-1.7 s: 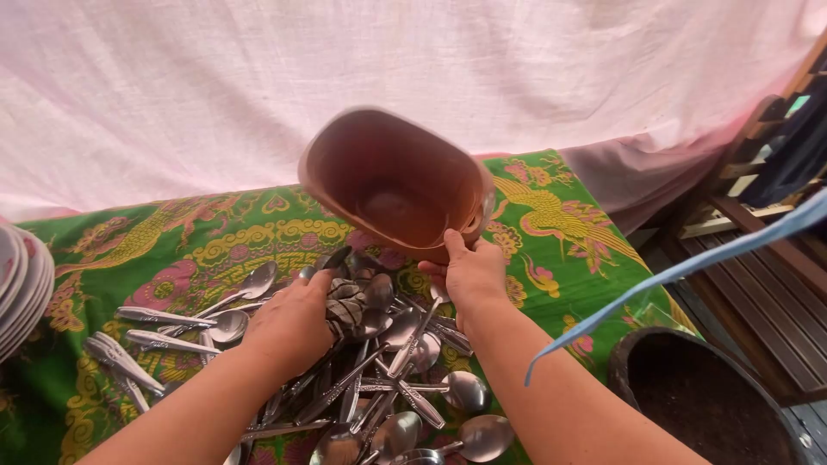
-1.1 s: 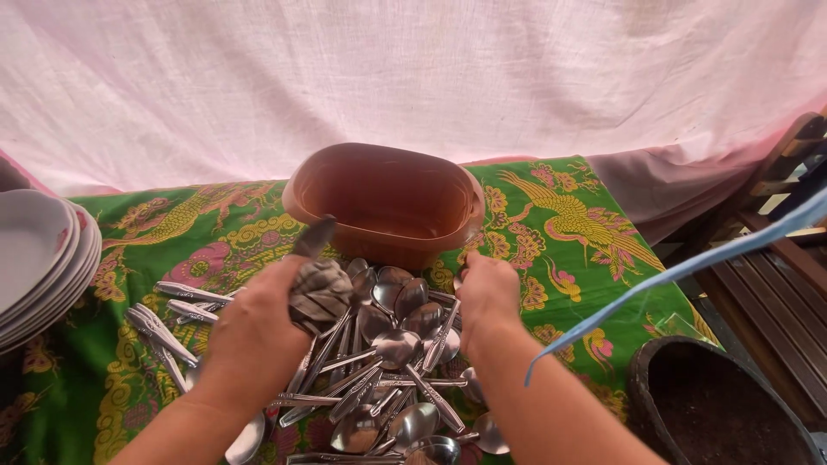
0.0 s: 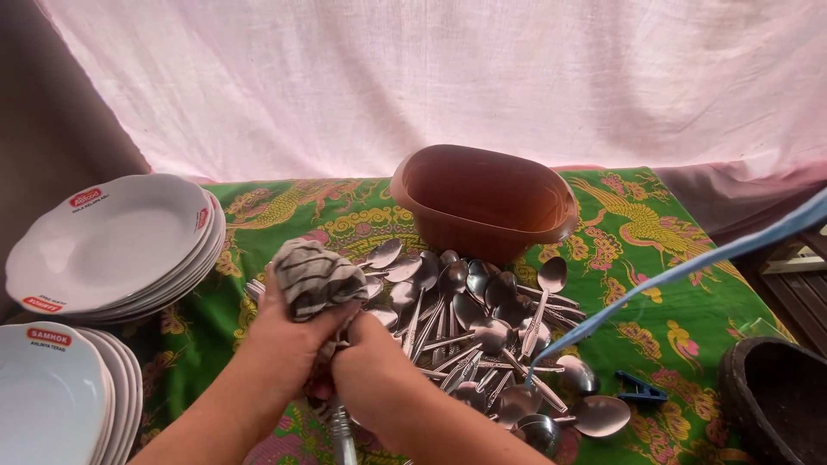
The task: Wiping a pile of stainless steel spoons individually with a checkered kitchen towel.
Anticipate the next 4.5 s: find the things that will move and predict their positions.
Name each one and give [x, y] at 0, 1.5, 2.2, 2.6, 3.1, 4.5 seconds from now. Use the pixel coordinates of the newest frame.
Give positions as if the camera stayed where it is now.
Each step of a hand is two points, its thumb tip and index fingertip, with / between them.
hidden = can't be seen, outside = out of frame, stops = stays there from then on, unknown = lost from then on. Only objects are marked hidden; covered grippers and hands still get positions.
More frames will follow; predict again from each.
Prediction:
black and white checkered towel: [318, 291] [300, 341] [282, 309] [291, 312] [305, 312] [268, 294]
stainless steel spoon: [339, 394] [338, 432] [344, 427] [348, 424] hidden [324, 400]
left hand: [355, 302]/[320, 252] [327, 334]/[298, 302] [316, 298]/[303, 278] [311, 310]/[319, 309] [341, 328]/[319, 286] [259, 258]/[297, 266]
right hand: [326, 351]/[314, 341] [318, 385]/[309, 395] [316, 367]/[306, 391] [327, 368]/[319, 385] [328, 371]/[318, 396] [316, 368]/[343, 385]

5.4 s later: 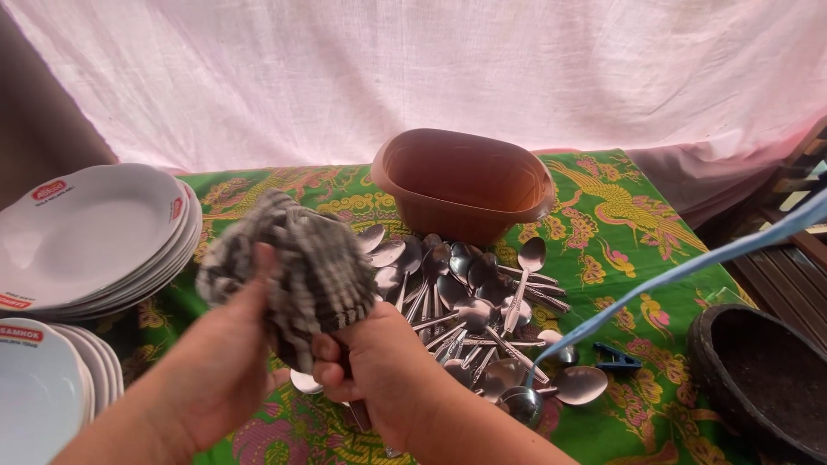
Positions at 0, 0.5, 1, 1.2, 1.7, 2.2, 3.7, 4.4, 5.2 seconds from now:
black and white checkered towel: [292, 271] [279, 258] [296, 284] [273, 272] [261, 255] [264, 254] [216, 206] [271, 250] [261, 251]
stainless steel spoon: [339, 358] [327, 345] [315, 333] [310, 328] [298, 320] [297, 319] [300, 328] [346, 354] [303, 312]
left hand: [263, 250]/[314, 271] [320, 283]/[318, 269] [323, 303]/[334, 327] [289, 251]/[299, 260] [275, 235]/[289, 243] [273, 239]/[289, 253] [220, 207]/[256, 207] [261, 249]/[314, 295] [270, 235]/[288, 246]
right hand: [321, 306]/[318, 321] [315, 324]/[301, 348] [322, 328]/[315, 354] [307, 333]/[288, 357] [297, 332]/[277, 355] [298, 325]/[286, 356] [311, 308]/[270, 324] [329, 291]/[317, 313] [300, 317]/[279, 352]

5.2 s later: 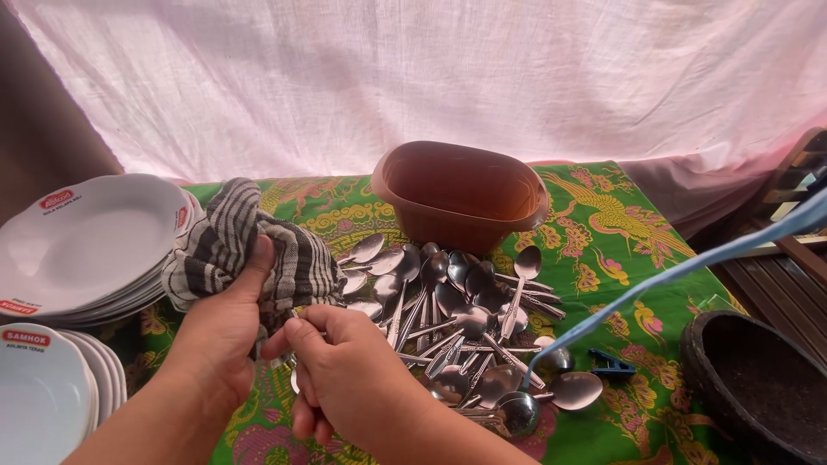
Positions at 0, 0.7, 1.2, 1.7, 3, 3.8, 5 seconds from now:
black and white checkered towel: [253, 258] [282, 270] [279, 272] [262, 239] [256, 242] [278, 256] [353, 301]
stainless steel spoon: [296, 318] hidden hidden [323, 359] hidden [341, 352] [414, 254]
left hand: [262, 242]/[280, 253] [309, 291]/[320, 303] [294, 280]/[305, 286] [202, 228]/[267, 235] [288, 253]/[289, 230] [247, 232]/[300, 244] [361, 299]/[371, 287]
right hand: [293, 323]/[273, 359] [312, 323]/[298, 358] [309, 326]/[295, 363] [307, 308]/[285, 323] [301, 301]/[289, 335] [326, 310]/[319, 327] [440, 201]/[409, 213]

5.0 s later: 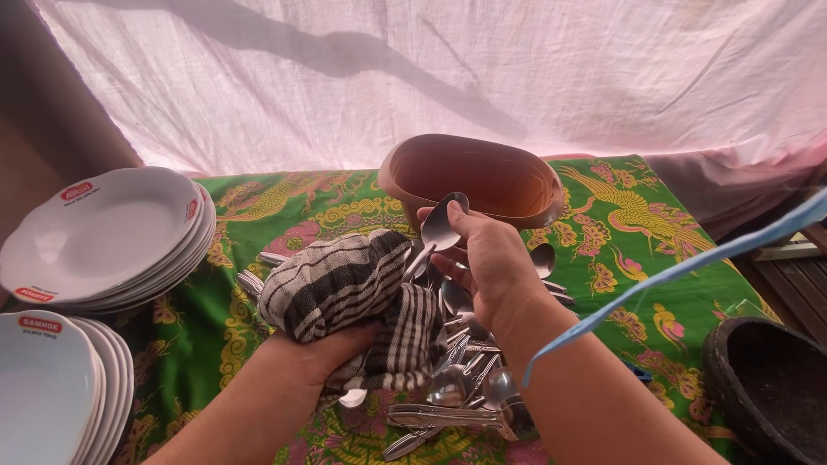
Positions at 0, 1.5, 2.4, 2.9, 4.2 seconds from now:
black and white checkered towel: [358, 304] [310, 358] [334, 343] [240, 278] [256, 246]
stainless steel spoon: [423, 256] [495, 211] stops
stainless steel spoon: hidden hidden [427, 289] [424, 245] [330, 347]
left hand: [366, 302]/[377, 289] [331, 347]/[322, 286] [303, 278]/[340, 305] [174, 249]/[170, 238] [277, 229]/[223, 235]
right hand: [448, 203]/[417, 215] [332, 300]/[322, 318] [421, 302]/[425, 284] [419, 229]/[419, 228] [304, 305]/[283, 320]

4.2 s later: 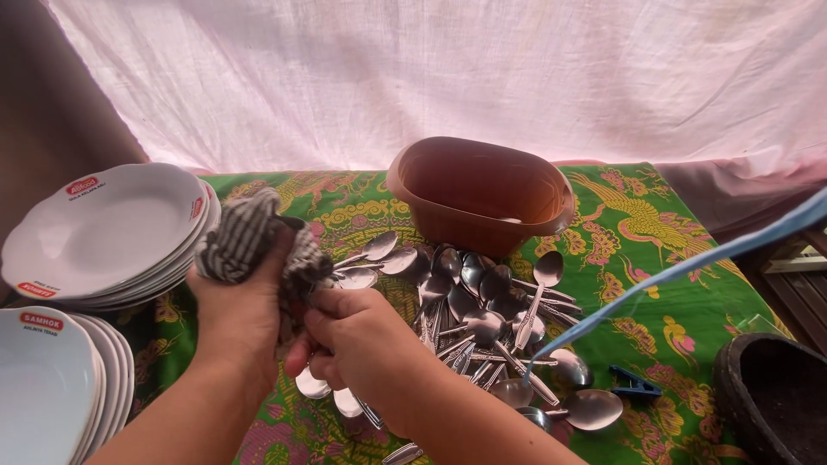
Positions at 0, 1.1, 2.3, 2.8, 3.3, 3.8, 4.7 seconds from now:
black and white checkered towel: [261, 248] [324, 285] [328, 276] [327, 310] [306, 312] [296, 302] [254, 295]
stainless steel spoon: [333, 355] [348, 369] hidden hidden hidden hidden [325, 320]
left hand: [284, 232]/[228, 235] [275, 226]/[326, 260] [319, 292]/[290, 233] [327, 282]/[326, 282] [298, 275]/[310, 288] [291, 266]/[303, 278] [236, 240]/[249, 242]
right hand: [309, 312]/[286, 327] [317, 294]/[295, 304] [344, 331]/[326, 338] [339, 324]/[320, 338] [326, 325]/[313, 352] [313, 324]/[300, 346] [328, 330]/[314, 354]

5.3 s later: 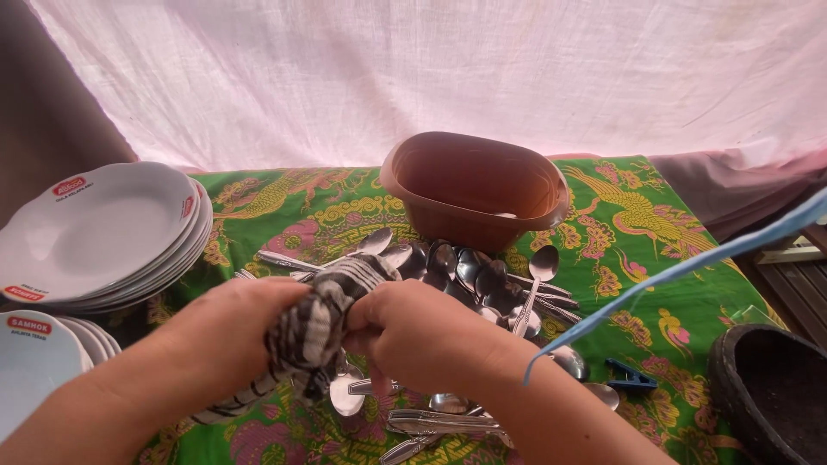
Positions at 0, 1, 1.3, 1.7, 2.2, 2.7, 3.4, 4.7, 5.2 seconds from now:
black and white checkered towel: [314, 325] [304, 361] [283, 279] [277, 300] [257, 307] [263, 320] [306, 317] [356, 332] [389, 327]
stainless steel spoon: hidden hidden hidden [340, 320] [324, 310] [313, 324] hidden hidden hidden
left hand: [295, 338]/[321, 310] [319, 351]/[336, 325] [285, 250]/[282, 227] [275, 265]/[276, 247] [256, 249]/[278, 256] [263, 243]/[254, 230] [292, 259]/[305, 266] [350, 268]/[352, 272] [375, 282]/[387, 295]
right hand: [347, 345]/[343, 359] [347, 356]/[341, 368] [328, 312]/[318, 326] [324, 324]/[310, 321] [319, 313]/[308, 327] [311, 336]/[284, 343] [328, 333]/[289, 319] [396, 365]/[379, 391] [420, 362]/[405, 386]

